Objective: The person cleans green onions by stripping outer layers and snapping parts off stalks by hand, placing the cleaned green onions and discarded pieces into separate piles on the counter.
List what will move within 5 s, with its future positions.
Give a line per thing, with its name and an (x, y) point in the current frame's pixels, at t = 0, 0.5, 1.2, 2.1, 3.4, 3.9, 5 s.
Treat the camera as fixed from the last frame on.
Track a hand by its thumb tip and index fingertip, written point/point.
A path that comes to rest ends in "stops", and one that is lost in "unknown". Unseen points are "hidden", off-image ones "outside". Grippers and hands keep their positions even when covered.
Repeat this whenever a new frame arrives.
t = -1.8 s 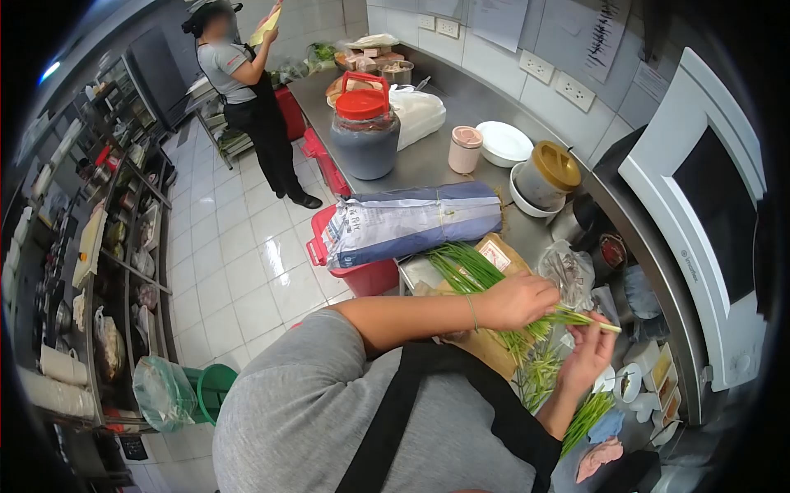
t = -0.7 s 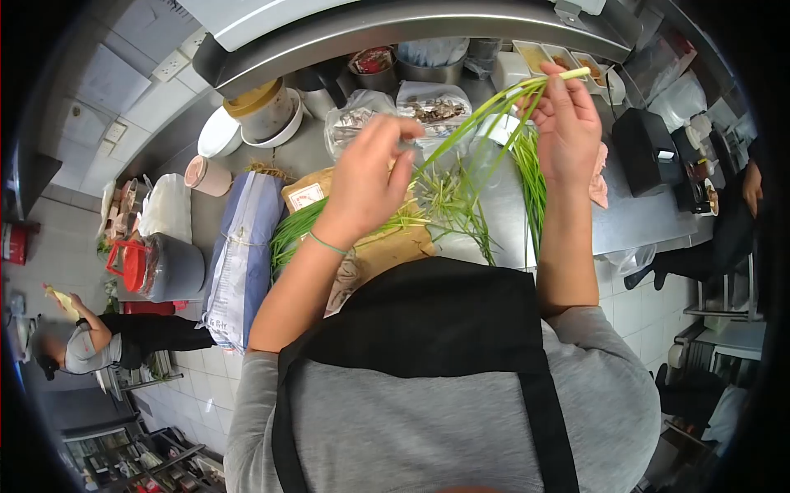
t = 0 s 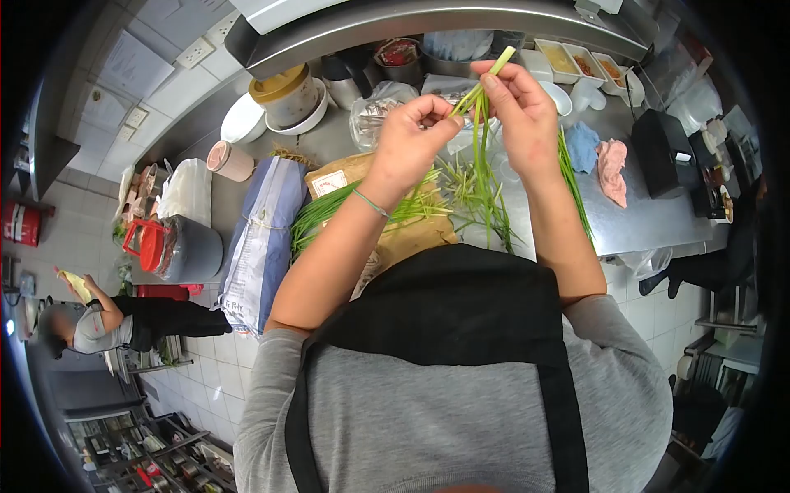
green onion stalk: (474, 101) (626, 92) (495, 131) (480, 117) (523, 143) (482, 137) (479, 112)
left hand: (460, 121)/(459, 123) (443, 195)/(440, 191) (467, 149)/(466, 132) (460, 126)/(464, 125) (443, 210)/(445, 196) (470, 146)/(462, 149) (444, 130)/(436, 112)
right hand: (486, 78)/(476, 69) (693, 91)/(681, 72) (514, 101)/(504, 90) (489, 102)/(476, 91) (573, 87)/(559, 70) (498, 114)/(486, 95) (496, 86)/(479, 84)

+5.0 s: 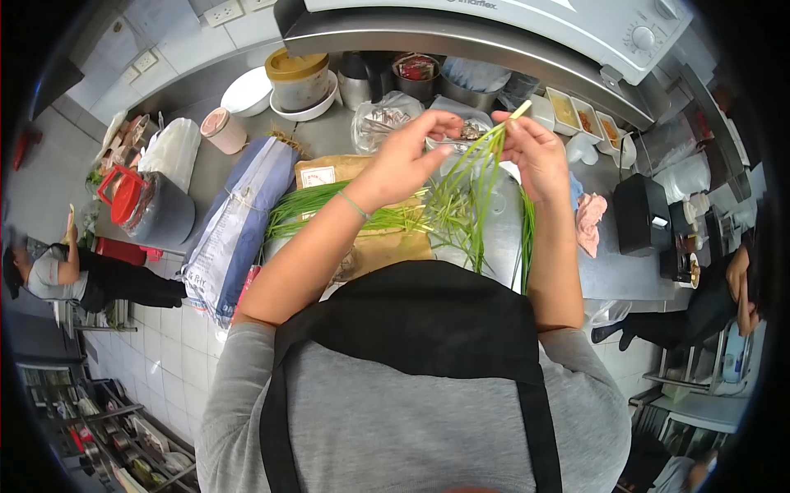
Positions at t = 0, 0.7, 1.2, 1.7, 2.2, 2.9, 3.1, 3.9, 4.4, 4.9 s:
green onion stalk: (489, 143) (455, 138) (440, 140) (435, 133) (445, 153) (421, 191) (419, 201) (408, 186) (408, 193) (416, 198)
green onion outer leaf: hidden hidden (484, 184) (491, 155) hidden hidden hidden hidden hidden hidden
left hand: (455, 151)/(451, 133) (455, 147)/(449, 145) (445, 149)/(442, 150) (442, 131)/(447, 139) (444, 155)/(448, 169) (432, 180)/(430, 193) (434, 182)/(438, 198) (422, 182)/(423, 193) (421, 194)/(426, 200) (425, 201)/(427, 211)
right hand: (512, 124)/(496, 118) (464, 140)/(463, 135) (476, 135)/(473, 135) (548, 126)/(544, 118) (485, 147)/(484, 137) (458, 194)/(451, 176) (444, 183)/(436, 171) (433, 177)/(434, 177) (466, 179)/(454, 179) (463, 182)/(458, 190)

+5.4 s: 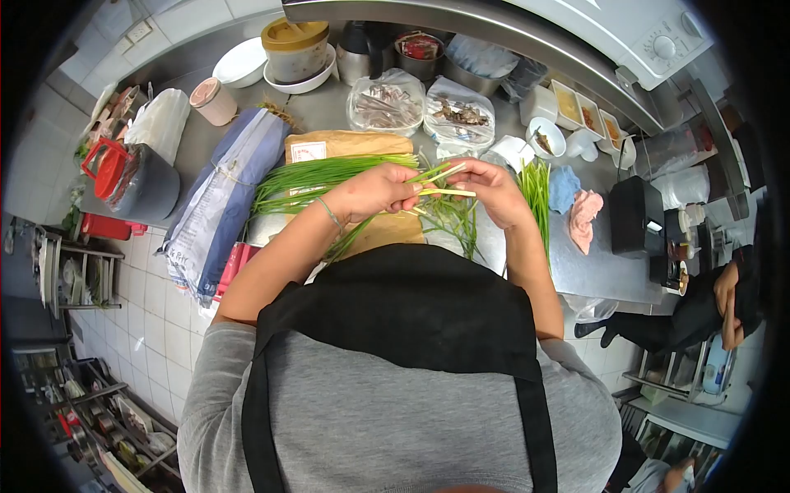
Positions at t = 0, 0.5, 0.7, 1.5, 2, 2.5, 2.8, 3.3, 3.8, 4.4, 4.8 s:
green onion stalk: (410, 186) (403, 173) (404, 171) (409, 171) (409, 170) (411, 188) (415, 176) (414, 178) (440, 176) (662, 238) (538, 230)
left hand: (424, 189)/(437, 195) (414, 175)/(424, 183) (416, 173)/(427, 175) (419, 172)/(424, 181) (418, 167)/(420, 179) (423, 180)/(428, 198) (430, 177)/(430, 192) (425, 177)/(429, 194) (444, 185)/(441, 201) (391, 196)/(384, 208) (363, 182)/(362, 183)
right hand: (456, 181)/(449, 171) (469, 191)/(466, 177) (457, 193)/(455, 167) (434, 172)/(456, 137) (443, 166)/(457, 138) (448, 162)/(468, 120) (432, 172)/(433, 157) (459, 154)/(450, 132) (475, 154)/(446, 148) (697, 175)/(683, 178) (543, 159)/(540, 174)

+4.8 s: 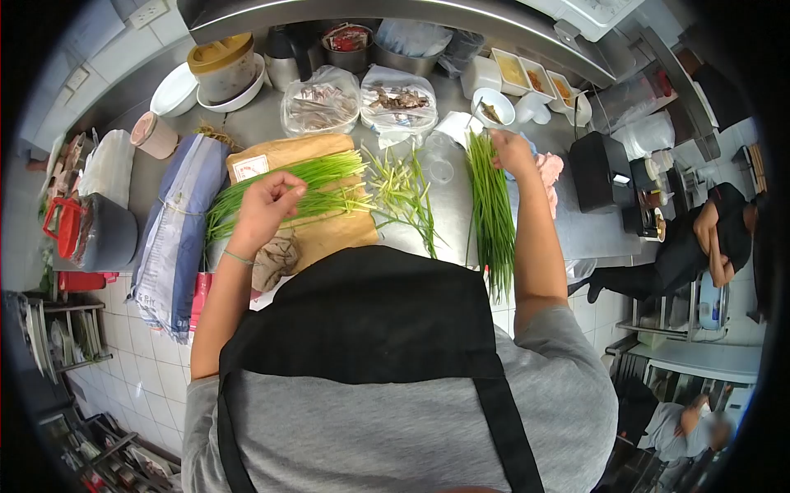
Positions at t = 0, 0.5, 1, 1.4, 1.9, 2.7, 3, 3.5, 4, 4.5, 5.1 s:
green onion stalk: hidden hidden hidden (314, 174) (317, 167) (314, 180) (320, 167) (316, 179) (310, 184) (288, 158) (306, 171)
left hand: (302, 191)/(302, 192) (260, 182)/(258, 162) (303, 190)/(302, 179) (301, 182)/(301, 164) (318, 171)/(318, 170) (313, 165)/(321, 167) (316, 169)/(321, 169) (319, 165)/(324, 170) (307, 161)/(316, 153) (289, 164)/(297, 157) (312, 177)/(313, 166)
right hand: (491, 130)/(490, 145) (477, 185)/(484, 169) (363, 169)/(356, 164) (363, 162)/(363, 154) (355, 147)/(352, 140) (353, 142)/(347, 137) (345, 146)/(344, 144) (337, 157)/(334, 155) (345, 147)/(342, 148) (343, 135)/(343, 132) (323, 145)/(319, 147)

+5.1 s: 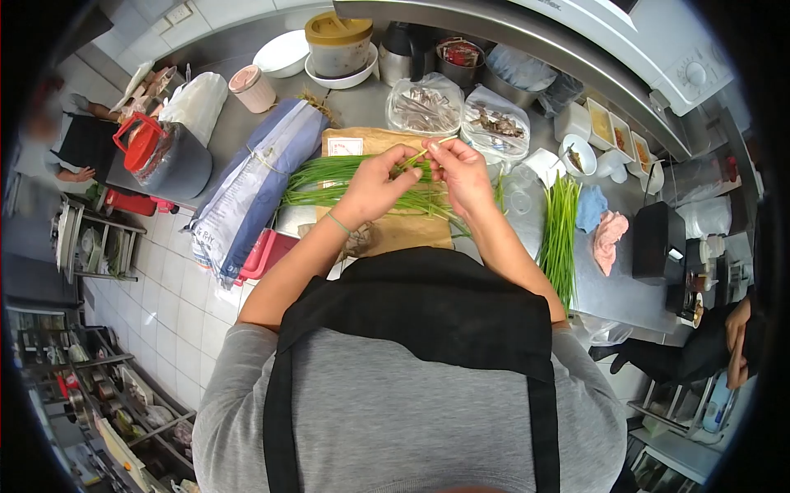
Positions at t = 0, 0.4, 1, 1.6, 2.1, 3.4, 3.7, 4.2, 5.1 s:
green onion stalk: (405, 165) (410, 161) (405, 171) (621, 201) (558, 245) hidden hidden hidden hidden
left hand: (413, 172)/(415, 162) (415, 163)/(416, 165) (414, 161)/(424, 169) (373, 173)/(369, 171) (407, 172)/(403, 164) (428, 175)/(423, 175) (431, 181)/(432, 195) (434, 178)/(428, 177) (430, 183)/(424, 178)
right hand: (432, 146)/(426, 146) (430, 145)/(430, 143) (460, 129)/(450, 129) (690, 193)/(683, 174) (593, 210)/(593, 202) (518, 150)/(503, 144) (495, 154)/(482, 150) (474, 164)/(460, 159) (531, 154)/(516, 150)

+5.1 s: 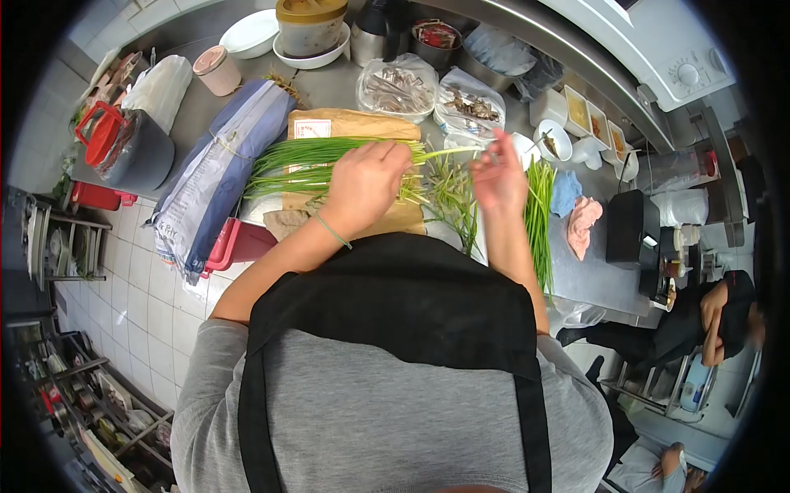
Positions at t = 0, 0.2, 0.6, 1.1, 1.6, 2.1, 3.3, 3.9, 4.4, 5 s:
green onion stalk: (401, 160) (397, 154) (404, 163) (399, 180) (402, 165) (388, 176) (365, 174) (348, 167) (358, 172) (351, 176)
left hand: (406, 166)/(400, 161) (400, 162)/(396, 158) (407, 166)/(405, 164) (412, 160)/(413, 169) (413, 167)/(407, 167) (411, 171)/(403, 167) (391, 173)/(387, 169) (374, 165)/(374, 160) (384, 171)/(382, 166) (384, 175)/(387, 168)
right hand: (511, 138)/(495, 134) (521, 144)/(510, 139) (442, 154)/(439, 152) (437, 155)/(432, 151) (434, 156)/(428, 153) (435, 152)/(433, 158) (477, 164)/(475, 154) (475, 171)/(475, 169) (433, 155)/(437, 161) (437, 166)/(438, 169)

